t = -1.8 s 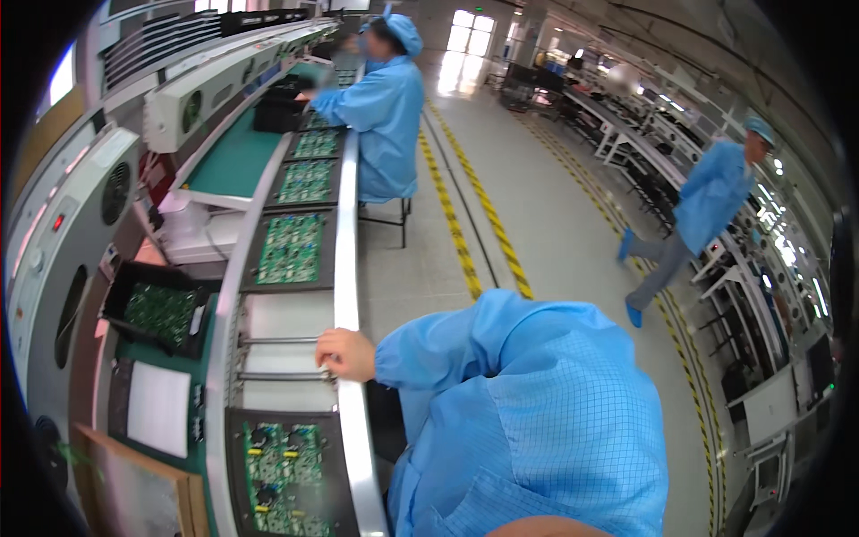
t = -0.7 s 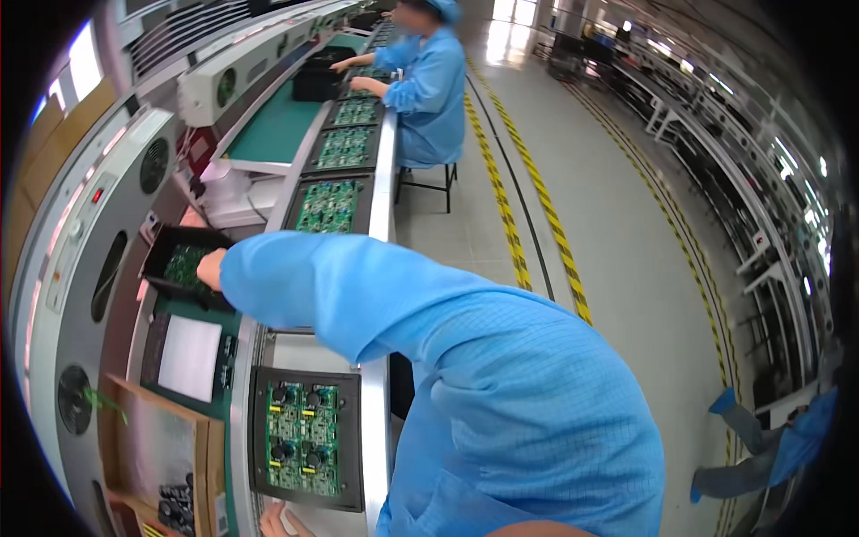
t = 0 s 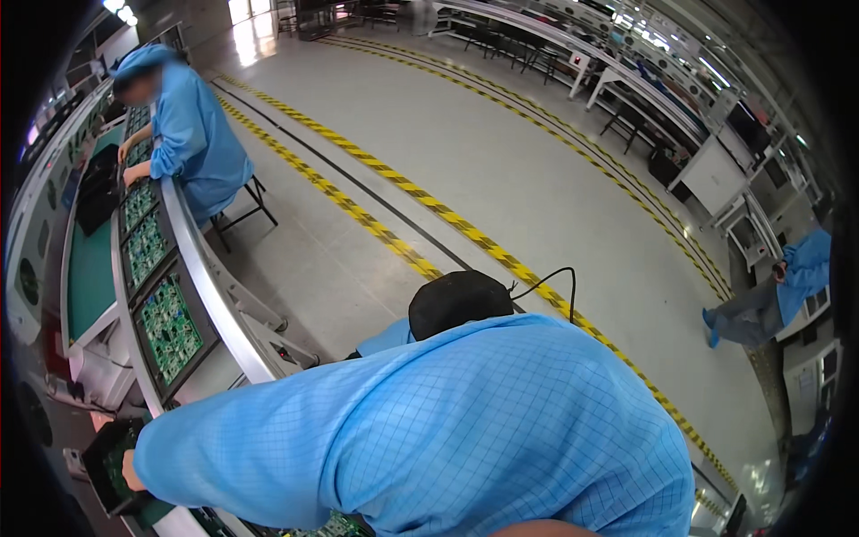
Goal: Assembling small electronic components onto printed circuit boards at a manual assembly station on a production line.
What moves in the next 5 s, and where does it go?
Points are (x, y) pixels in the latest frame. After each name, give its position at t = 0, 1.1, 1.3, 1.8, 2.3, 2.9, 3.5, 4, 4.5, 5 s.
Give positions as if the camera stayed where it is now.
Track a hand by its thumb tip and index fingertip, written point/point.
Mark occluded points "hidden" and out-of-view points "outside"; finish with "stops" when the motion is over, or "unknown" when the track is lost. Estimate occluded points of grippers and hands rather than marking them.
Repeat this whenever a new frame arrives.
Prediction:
small green components: hidden hidden (153, 467) outside outside (177, 311) (170, 290) (183, 321) (183, 326) (185, 334)
left hand: outside outside outside outside outside (349, 471)/(338, 475) (315, 435)/(308, 439) (329, 447)/(320, 449) (327, 448)/(318, 450) (282, 459)/(267, 455)
right hand: (157, 361)/(158, 360) (117, 471)/(111, 469) (159, 467)/(157, 464) outside outside (177, 314)/(173, 315) (173, 292)/(168, 294) (183, 320)/(176, 317) (184, 326)/(177, 323) (184, 329)/(179, 327)

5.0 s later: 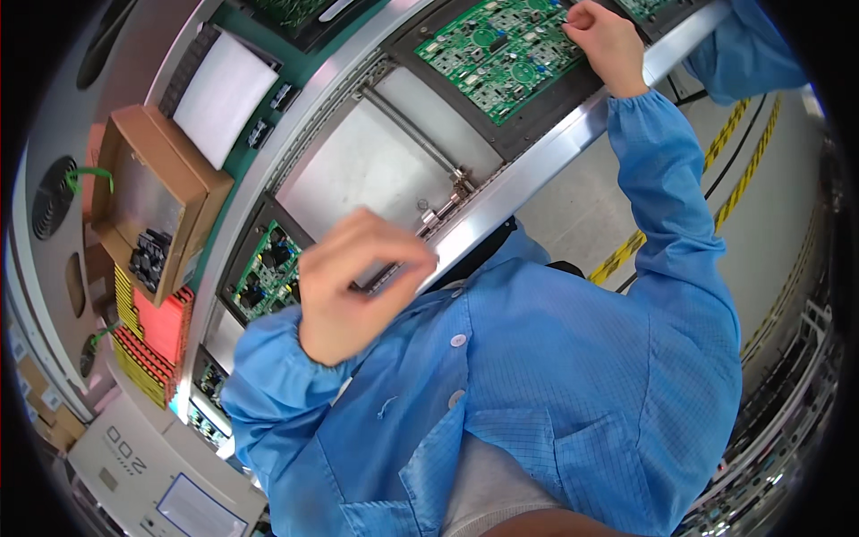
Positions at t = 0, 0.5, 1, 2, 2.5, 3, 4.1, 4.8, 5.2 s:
black carrier tray with green circuit boards: (499, 51) (499, 51) (499, 51) (499, 51) hidden hidden (464, 79) (469, 87) (469, 87)
small black rectangular component: hidden hidden hidden hidden hidden hidden (353, 29) (436, 48) (432, 45)
small black rectangular component: hidden hidden hidden hidden hidden hidden outside (490, 7) (540, 16)
left hand: (423, 260)/(427, 249) (474, 79)/(483, 72) (475, 86)/(482, 79) (303, 73)/(313, 60) (226, 17)/(220, 14) (227, 22)/(222, 16) (343, 38)/(338, 16) (428, 56)/(425, 43) (428, 56)/(429, 40)
right hand: (572, 24)/(573, 17) (576, 19)/(586, 21) (584, 20)/(587, 15) (560, 11)/(557, 4) (230, 30)/(220, 25) (229, 15)/(222, 13) outside (502, 8)/outside (542, 20)/(528, 4)

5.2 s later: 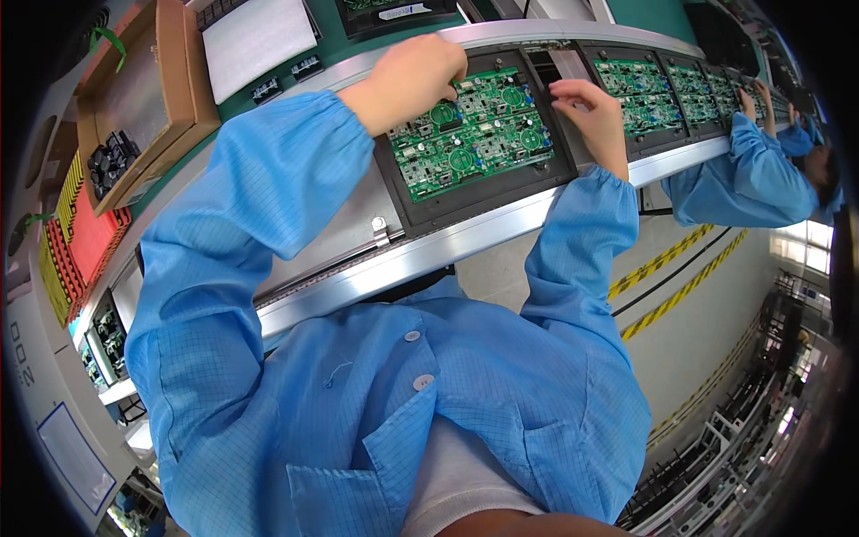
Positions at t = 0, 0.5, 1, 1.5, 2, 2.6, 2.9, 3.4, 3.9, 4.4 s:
small black rectangular component: (554, 97) (528, 107) hidden hidden hidden hidden hidden hidden hidden hidden
small yellow and black transformer: hidden hidden hidden hidden hidden hidden hidden hidden (71, 214) outside
left hand: (446, 90)/(454, 77) (456, 130)/(466, 123) (462, 127)/(464, 121) (462, 122)/(462, 114) (343, 145)/(343, 135) (74, 213)/(70, 211) (79, 204)/(76, 198) (78, 209)/(70, 206) (76, 216)/(72, 211) (56, 226)/(47, 225)
right hand: (554, 100)/(550, 83) (544, 119)/(539, 108) (524, 113)/(522, 106) (538, 91)/(536, 87) (566, 87)/(562, 77) (104, 206)/(91, 209) (85, 197)/(73, 195) (83, 188)/(80, 185) (78, 214)/(67, 215) (368, 3)/outside

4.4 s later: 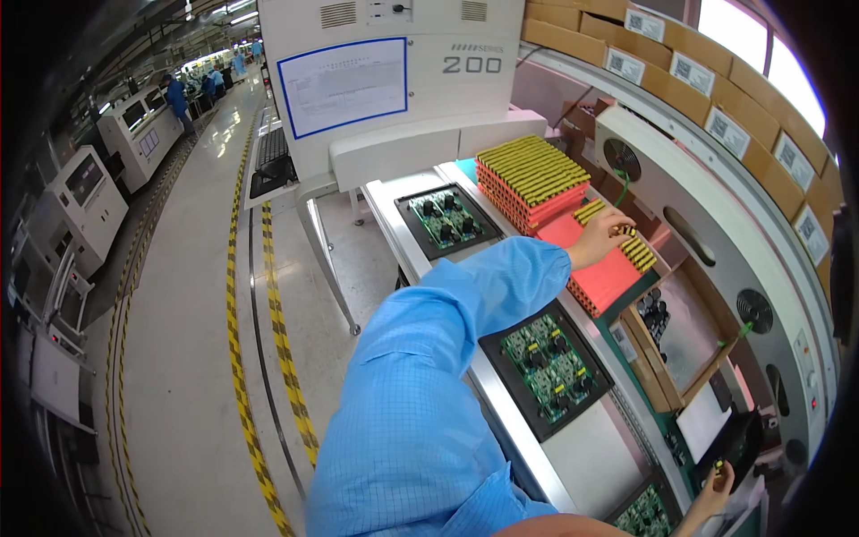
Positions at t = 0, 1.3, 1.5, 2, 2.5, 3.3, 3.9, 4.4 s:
small yellow and black transformer: (620, 231) (651, 475) stops
small yellow and black transformer: (719, 469) (664, 505) stops
small yellow and black transformer: hidden hidden hidden (624, 489) (616, 495) (616, 495) (642, 494) (642, 494)
small yellow and black transformer: hidden hidden hidden (640, 523) (639, 524) (639, 524) (673, 510) (673, 510)
left hand: (628, 241)/(632, 227) (634, 474)/(643, 472) (632, 475)/(640, 473) (619, 494)/(626, 493) (612, 496)/(620, 497) (612, 493)/(617, 497) (669, 426)/(689, 420) (682, 421)/(710, 412)
right hand: (712, 472)/(724, 462) (650, 508)/(660, 497) (651, 510)/(662, 499) (627, 531)/(640, 519) stops

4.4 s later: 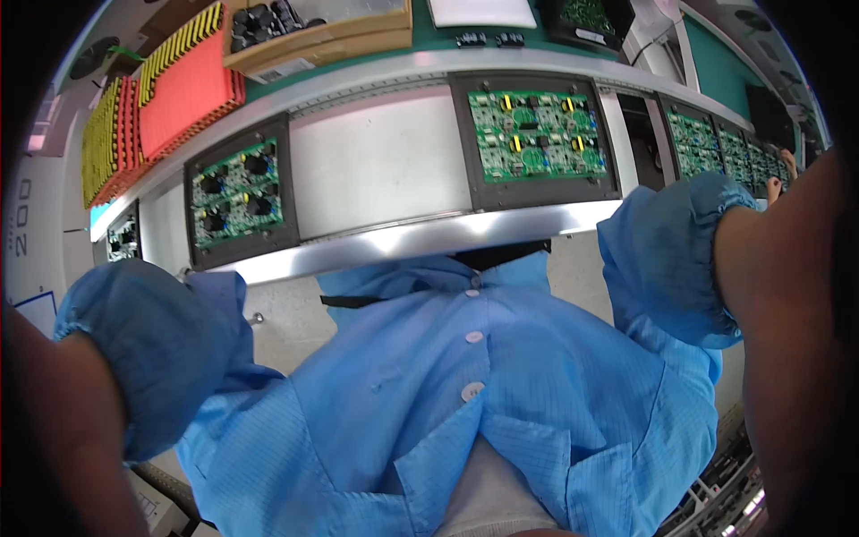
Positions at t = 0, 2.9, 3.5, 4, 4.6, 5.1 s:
black cylindrical capacitor: hidden hidden hidden outside (539, 52) (524, 83)
black cylindrical capacitor: hidden hidden outside (640, 39) (617, 55) (609, 79)
left hand: (161, 198)/(130, 111) (260, 33)/(269, 10) (274, 31)/(275, 19) (370, 2)/outside (501, 76)/(498, 67) (489, 120)/(497, 92)
right hand: (783, 208)/(818, 150) (282, 31)/(278, 18) outside (588, 62)/(589, 42) (568, 90)/(566, 72) (568, 114)/(562, 92)

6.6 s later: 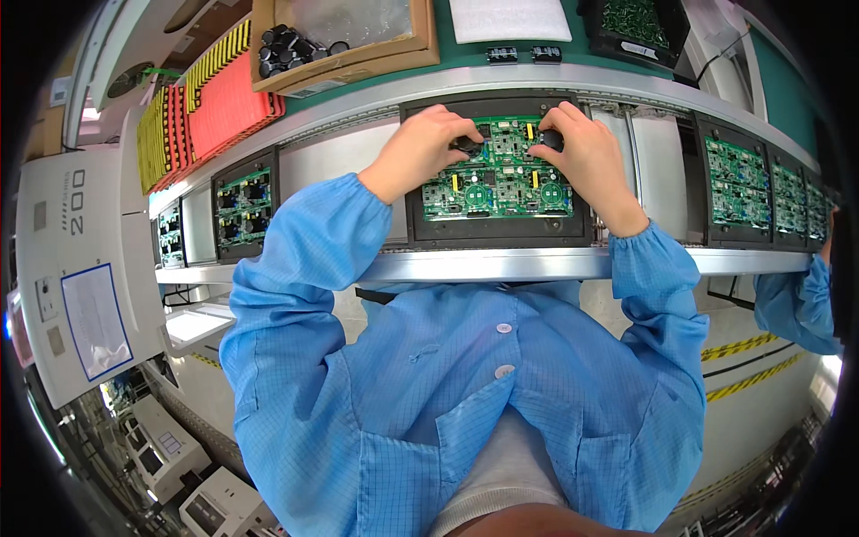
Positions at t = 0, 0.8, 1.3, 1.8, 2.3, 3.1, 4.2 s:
black cylindrical capacitor: (466, 144) (447, 142) stops
black cylindrical capacitor: (550, 140) (525, 139) stops
black cylindrical capacitor: hidden hidden hidden (423, 132) (421, 158) (442, 188) (447, 186)
black cylindrical capacitor: hidden hidden hidden (456, 91) (508, 154) (528, 189) (526, 189)
left hand: (465, 159)/(477, 138) (274, 60)/(305, 43) (281, 37)/(293, 11) (434, 99)/(461, 90) (433, 180)/(439, 149) (439, 198)/(452, 183) (440, 199)/(452, 180)
right hand: (538, 151)/(552, 130) (549, 120)/(548, 111) (546, 102)/(545, 96) (481, 117)/(456, 72) (515, 164)/(504, 129) (530, 203)/(524, 178) (525, 205)/(521, 178)

